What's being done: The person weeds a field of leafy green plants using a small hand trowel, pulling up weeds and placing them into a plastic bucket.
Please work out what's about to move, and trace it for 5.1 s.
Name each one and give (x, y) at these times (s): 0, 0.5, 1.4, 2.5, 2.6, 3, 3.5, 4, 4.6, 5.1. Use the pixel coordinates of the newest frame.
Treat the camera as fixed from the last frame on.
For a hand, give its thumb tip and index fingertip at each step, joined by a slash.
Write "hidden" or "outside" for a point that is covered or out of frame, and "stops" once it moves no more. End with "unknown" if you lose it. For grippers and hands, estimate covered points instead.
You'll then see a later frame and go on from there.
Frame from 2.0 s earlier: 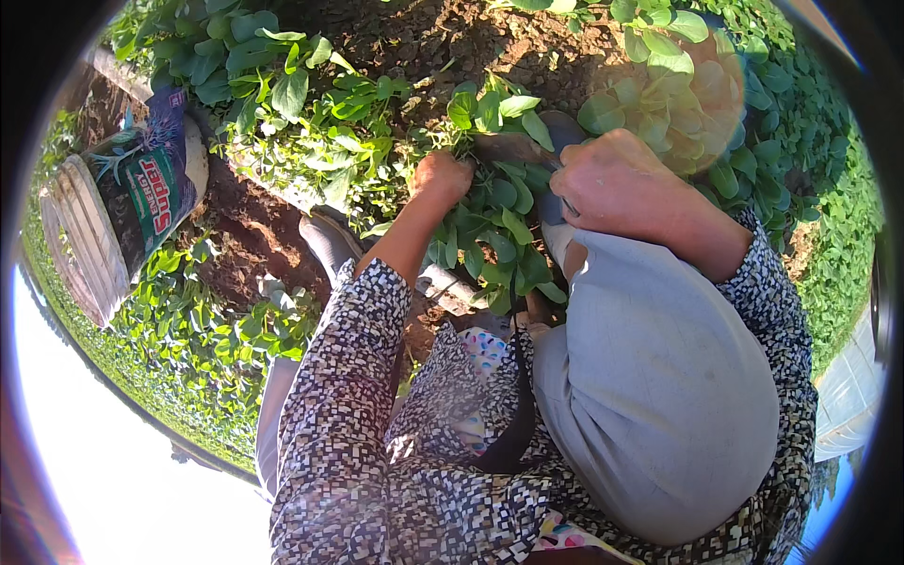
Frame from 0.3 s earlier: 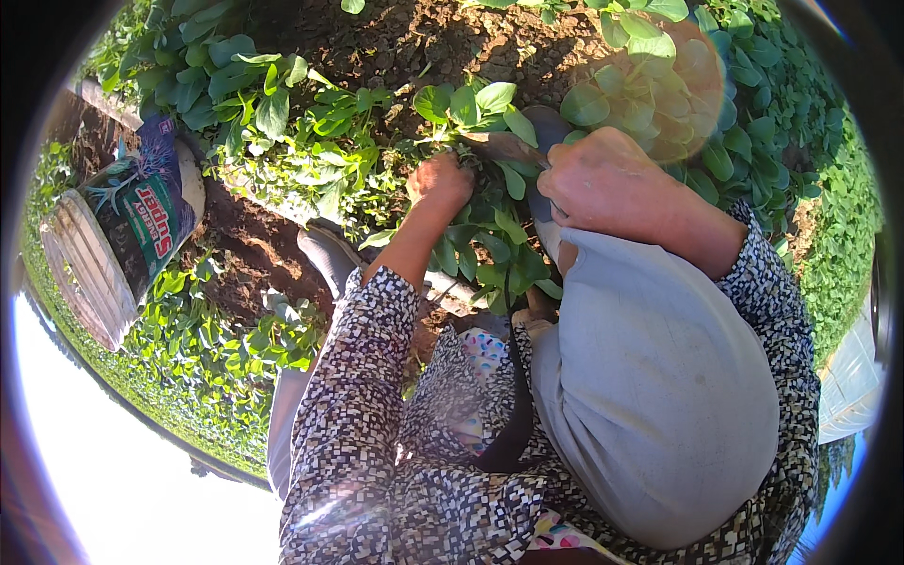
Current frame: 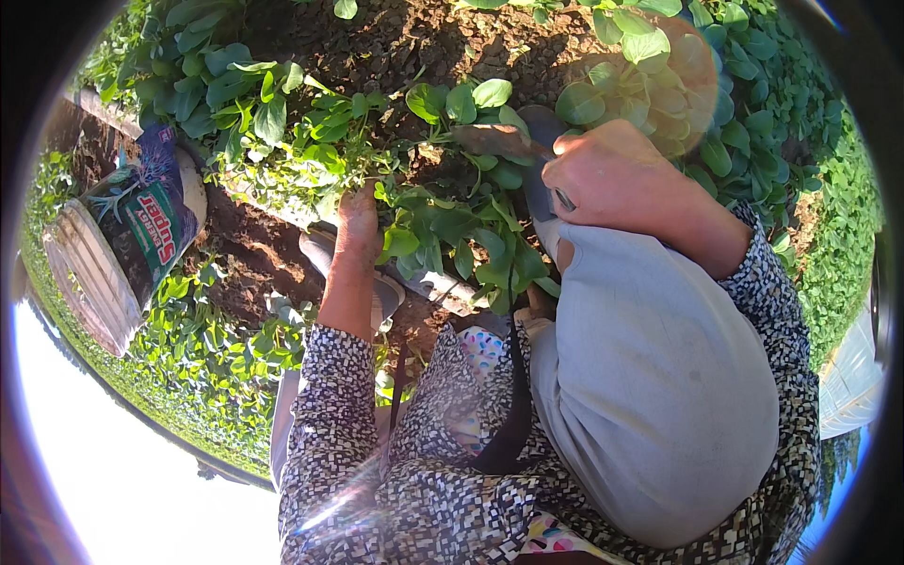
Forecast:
small metal hand trowel: (506, 141) (497, 143) (499, 144) (489, 142) (469, 141) (444, 103) (268, 32) (248, 256) (415, 221) (382, 159)
small bunch of weeds: (356, 167) (427, 145) (425, 142) (364, 154) (206, 197) (93, 310) hidden hidden hidden hidden
left hand: (373, 178)/(381, 177) (442, 160)/(419, 159) (434, 160)/(415, 158) (351, 158)/(343, 143) (215, 188)/(212, 171) (97, 318)/(85, 329) (204, 295)/(197, 284) (246, 292)/(247, 274) (350, 163)/(327, 150) (349, 164)/(330, 149)
right hand: (571, 191)/(575, 187) (567, 194)/(576, 188) (567, 201)/(578, 195) (560, 191)/(574, 186) (548, 191)/(566, 183) (525, 153)/(548, 141) (516, 100)/(562, 121) (321, 283)/(343, 246) (510, 282)/(526, 270) (460, 207)/(490, 182)

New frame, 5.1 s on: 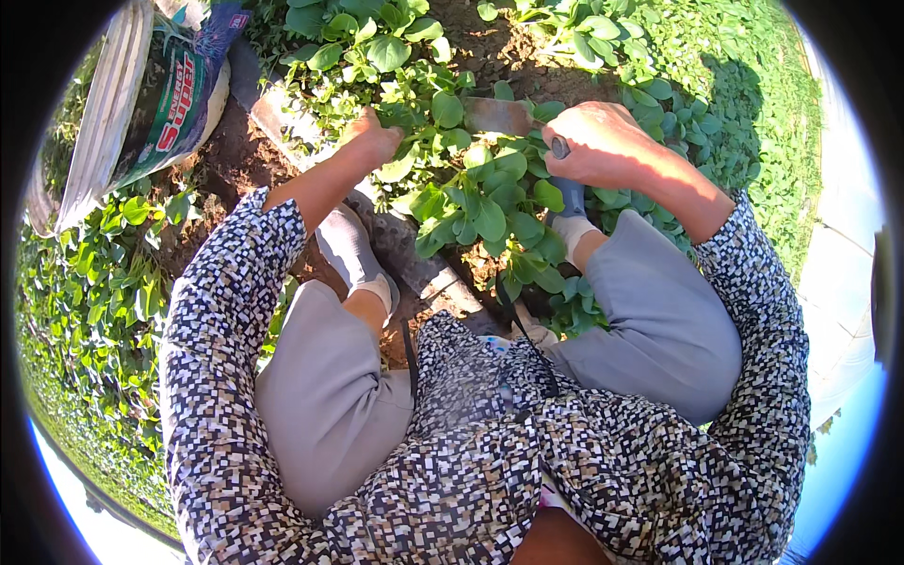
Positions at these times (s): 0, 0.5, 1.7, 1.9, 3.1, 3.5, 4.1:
small metal hand trowel: (511, 119) (488, 163) (532, 147) (533, 139) (510, 152) (519, 152) (489, 165)
left hand: (401, 132)/(376, 118) (436, 93)/(446, 103) (450, 162)/(441, 131) (455, 174)/(470, 145) (450, 156)/(451, 140) (414, 223)/(424, 213) (421, 218)/(424, 206)
right hand: (557, 160)/(574, 153) (544, 202)/(553, 199) (576, 185)/(583, 184) (564, 174)/(577, 172) (548, 188)/(550, 188) (565, 192)/(571, 193) (544, 184)/(549, 184)

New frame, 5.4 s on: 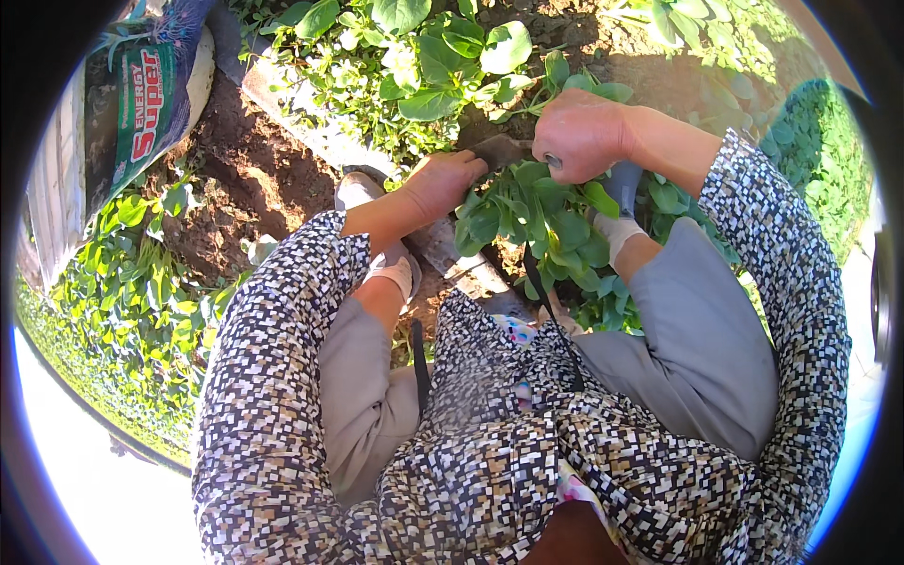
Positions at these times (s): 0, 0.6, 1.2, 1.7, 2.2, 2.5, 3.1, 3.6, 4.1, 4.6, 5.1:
small metal hand trowel: (506, 148) (493, 131) (458, 169) (477, 134) (461, 128) (461, 127) (463, 129) (464, 160) (459, 155) (435, 144) (453, 133)
large bunch of small-leaved weeds: (350, 90) (350, 90) (350, 90) (350, 90) (350, 90) (350, 90) (350, 90) (323, 82) (334, 77) (326, 79) (336, 71)
left hand: (468, 181)/(483, 171) (424, 184)/(426, 157) (393, 163)/(402, 147) (412, 150)/(428, 128) (395, 147)/(405, 113) (379, 123)/(381, 104) (387, 151)/(373, 115) (375, 137)/(367, 109) (364, 134)/(367, 121) (369, 129)/(360, 104) (372, 112)/(372, 97)
right hand: (568, 163)/(574, 158) (560, 150)/(565, 144) (489, 197)/(501, 197) (528, 176)/(544, 173) (498, 164)/(509, 163) (508, 165)/(517, 159) (522, 155)/(533, 151) (508, 188)/(522, 186) (493, 190)/(504, 187) (468, 175)/(478, 171) (481, 169)/(492, 165)

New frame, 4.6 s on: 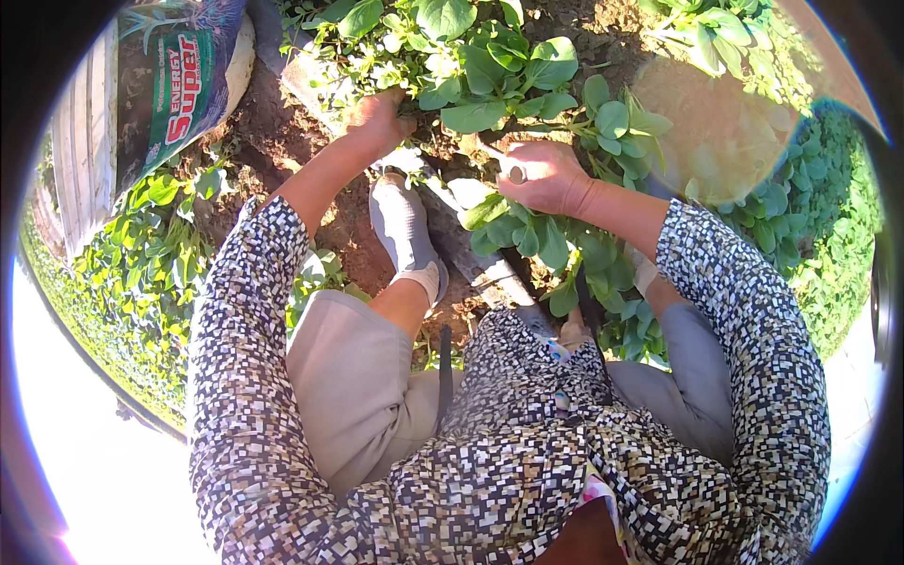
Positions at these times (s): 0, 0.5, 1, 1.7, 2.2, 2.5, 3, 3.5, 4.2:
small metal hand trowel: (483, 145) (503, 136) (480, 133) (512, 128) (509, 150) (509, 130) (521, 126) (522, 109) (494, 121)
large bunch of small-leaved weeds: (376, 71) (384, 64) (380, 73) (399, 64) (409, 69) (419, 61) (403, 67) (410, 59) (380, 69)
left hand: (415, 124)/(407, 99) (418, 107)/(418, 93) (411, 105)/(412, 86) (463, 100)/(456, 65) (481, 105)/(461, 88) (489, 95)/(469, 74) (515, 87)/(486, 65) (501, 66)/(487, 49) (447, 90)/(430, 72)
right hand: (514, 179)/(524, 176) (529, 174)/(539, 171) (505, 178)/(514, 175) (538, 172)/(552, 177) (525, 193)/(536, 202) (508, 171)/(519, 175) (533, 172)/(543, 184) (511, 164)/(524, 160) (520, 173)/(535, 183)

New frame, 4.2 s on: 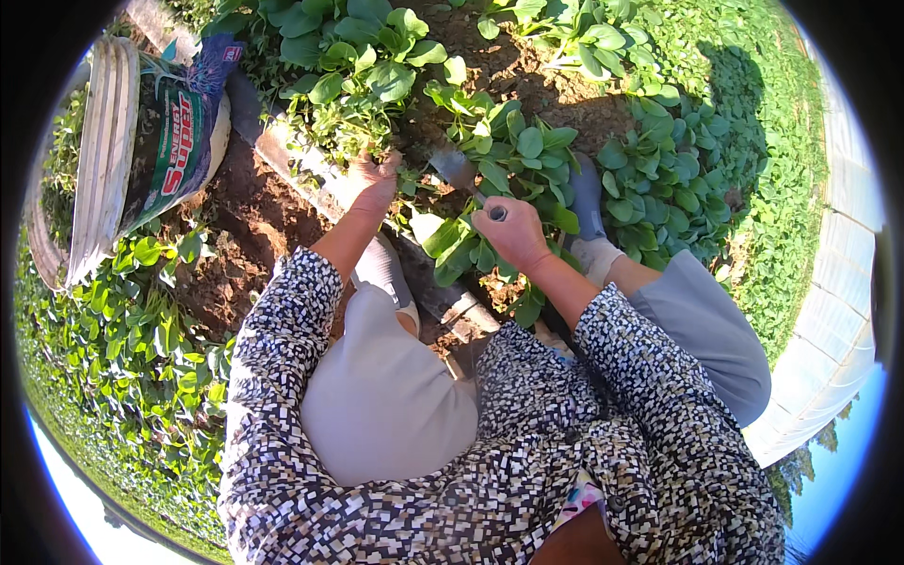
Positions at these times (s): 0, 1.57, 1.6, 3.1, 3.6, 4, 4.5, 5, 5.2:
small metal hand trowel: (458, 172) (461, 182) (456, 178) (464, 170) (451, 168) (440, 163) (434, 149) (440, 155) (470, 177)
large bunch of small-leaved weeds: (353, 133) (369, 124) (368, 121) (374, 133) (358, 118) (382, 109) (345, 102) (384, 120) (407, 152)
left hand: (408, 153)/(391, 138) (414, 148)/(373, 128) (414, 146)/(374, 127) (377, 156)/(362, 140) (438, 117)/(410, 93) (421, 135)/(394, 131) (402, 105)/(377, 100) (422, 145)/(401, 148) (419, 185)/(393, 165)
right hand: (487, 216)/(500, 223) (491, 228)/(502, 227) (488, 226)/(498, 224) (489, 219)/(504, 221) (466, 208)/(479, 213) (446, 183)/(460, 187) (454, 179)/(472, 190) (454, 168)/(471, 174) (479, 201)/(494, 203)

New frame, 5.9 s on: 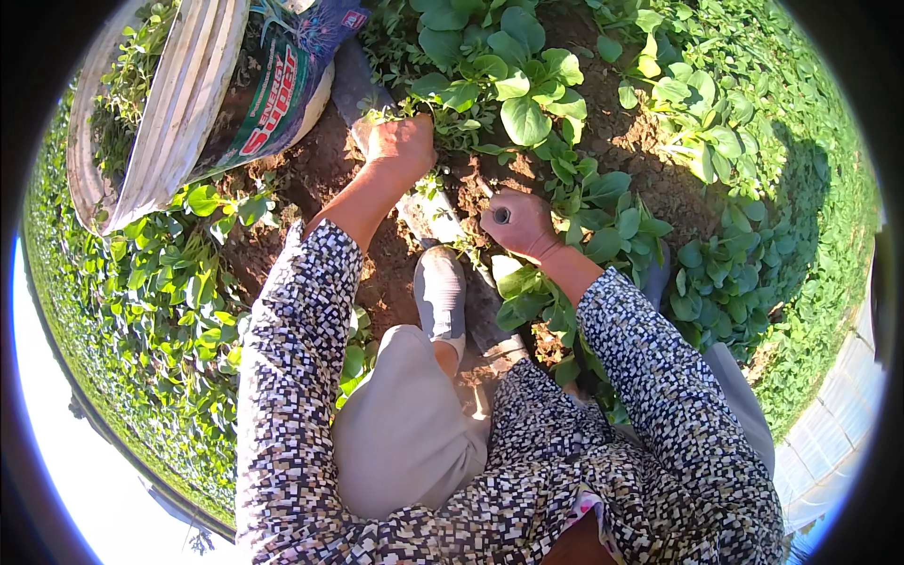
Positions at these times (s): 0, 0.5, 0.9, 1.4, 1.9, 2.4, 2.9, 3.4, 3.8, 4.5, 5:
small metal hand trowel: (483, 185) (481, 171) (479, 159) (498, 184) (507, 177) (529, 192) (540, 223) (558, 211) (550, 218) (499, 203) (565, 129)
large bunch of small-leaved weeds: (424, 127) (449, 189) (428, 106) (408, 154) (120, 49) hidden hidden hidden hidden hidden hidden
left hand: (430, 153)/(418, 138) (452, 209)/(438, 207) (427, 135)/(400, 116) (391, 171)/(383, 150) (138, 76)/(84, 88) (410, 183)/(391, 159) (479, 259)/(456, 204) (441, 179)/(445, 181) (473, 203)/(487, 188) (424, 131)/(428, 136) (457, 96)/(445, 60)
right hand: (489, 216)/(501, 220) (489, 196)/(505, 200) (486, 189)/(497, 190) (512, 222)/(522, 220) (525, 219)/(530, 214) (566, 236)/(580, 235) (586, 268)/(602, 264) (597, 260)/(610, 259) (593, 263)/(602, 264) (547, 253)/(563, 252) (582, 180)/(592, 187)

